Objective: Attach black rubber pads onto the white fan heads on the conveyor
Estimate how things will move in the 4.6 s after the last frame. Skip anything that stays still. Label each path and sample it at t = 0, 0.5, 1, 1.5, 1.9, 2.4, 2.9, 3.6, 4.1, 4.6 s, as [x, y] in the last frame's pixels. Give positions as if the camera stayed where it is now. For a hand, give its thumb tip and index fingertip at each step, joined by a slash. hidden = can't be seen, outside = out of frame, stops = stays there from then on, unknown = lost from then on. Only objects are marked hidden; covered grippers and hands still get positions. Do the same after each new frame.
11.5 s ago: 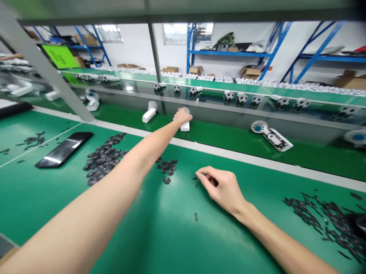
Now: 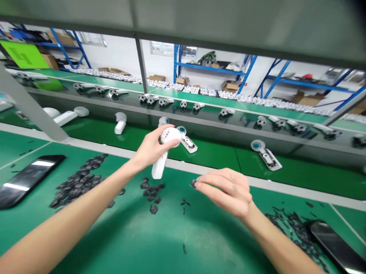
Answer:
white handheld fan: [166, 148] [179, 154] [181, 164] [184, 166] [186, 167] [180, 167] [180, 166] [152, 145] [160, 151] [183, 185]
black pentagonal rubber pad: [193, 183] [198, 190] [204, 168] [198, 168] [193, 168] hidden hidden [159, 164] [159, 164] hidden
black pentagonal rubber pad: hidden hidden hidden hidden hidden hidden hidden [165, 185] [176, 178] [188, 165]
left hand: [180, 139]/[174, 129] [189, 150]/[183, 135] [191, 161]/[184, 150] [188, 160]/[186, 150] [188, 159]/[191, 153] [191, 165]/[185, 155] [194, 162]/[187, 153] [167, 130]/[156, 126] [171, 135]/[163, 131] [189, 150]/[184, 157]
right hand: [202, 182]/[198, 187] [208, 190]/[200, 200] [212, 166]/[202, 173] [194, 164]/[199, 168] [192, 168]/[194, 171] [192, 171]/[186, 169] [190, 171]/[190, 150] [166, 186]/[164, 185] [177, 179]/[176, 183] [187, 167]/[186, 167]

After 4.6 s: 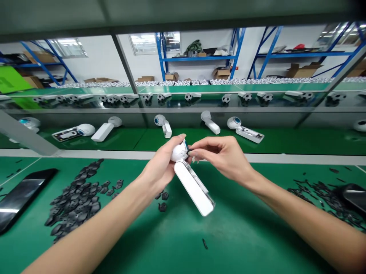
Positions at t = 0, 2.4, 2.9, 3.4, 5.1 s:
white handheld fan: [188, 174] hidden hidden [188, 153] [164, 152]
black pentagonal rubber pad: [189, 149] hidden hidden [197, 139] [171, 149]
right hand: [189, 152]/[188, 153] outside outside [186, 149]/[185, 129] [179, 145]/[177, 145]

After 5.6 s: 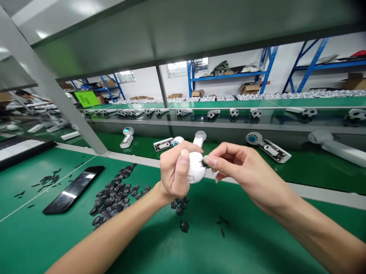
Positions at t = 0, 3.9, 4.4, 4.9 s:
white handheld fan: [195, 167] [206, 172] stops
right hand: [197, 167]/[210, 167] [200, 176]/[198, 160] [202, 176]/[199, 160] [202, 174]/[201, 157]

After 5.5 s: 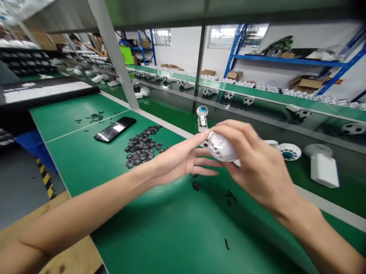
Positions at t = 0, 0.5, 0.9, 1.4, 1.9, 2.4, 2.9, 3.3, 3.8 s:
white handheld fan: [221, 148] [177, 127] [182, 131] [187, 136] [194, 139] [193, 135] [192, 134] [189, 134] [188, 131]
black pentagonal rubber pad: hidden [179, 126] [181, 130] [179, 142] [192, 161] hidden hidden hidden hidden
black pentagonal rubber pad: [196, 186] [194, 184] [194, 185] [198, 174] [203, 156] [194, 174] [198, 161] hidden hidden
left hand: [210, 131]/[222, 141] [181, 116]/[186, 117] [185, 120]/[187, 125] [182, 125]/[188, 132] [193, 136]/[200, 144] [189, 147]/[202, 153] [195, 157]/[204, 151] [198, 158]/[198, 151] [196, 144]/[195, 134]
right hand: [230, 150]/[210, 128] [204, 181]/[201, 181] [207, 189]/[202, 195] [200, 179]/[195, 185] [205, 157]/[205, 163] [202, 174]/[199, 183] [197, 163]/[198, 171] [201, 162]/[192, 161] [212, 157]/[207, 156]

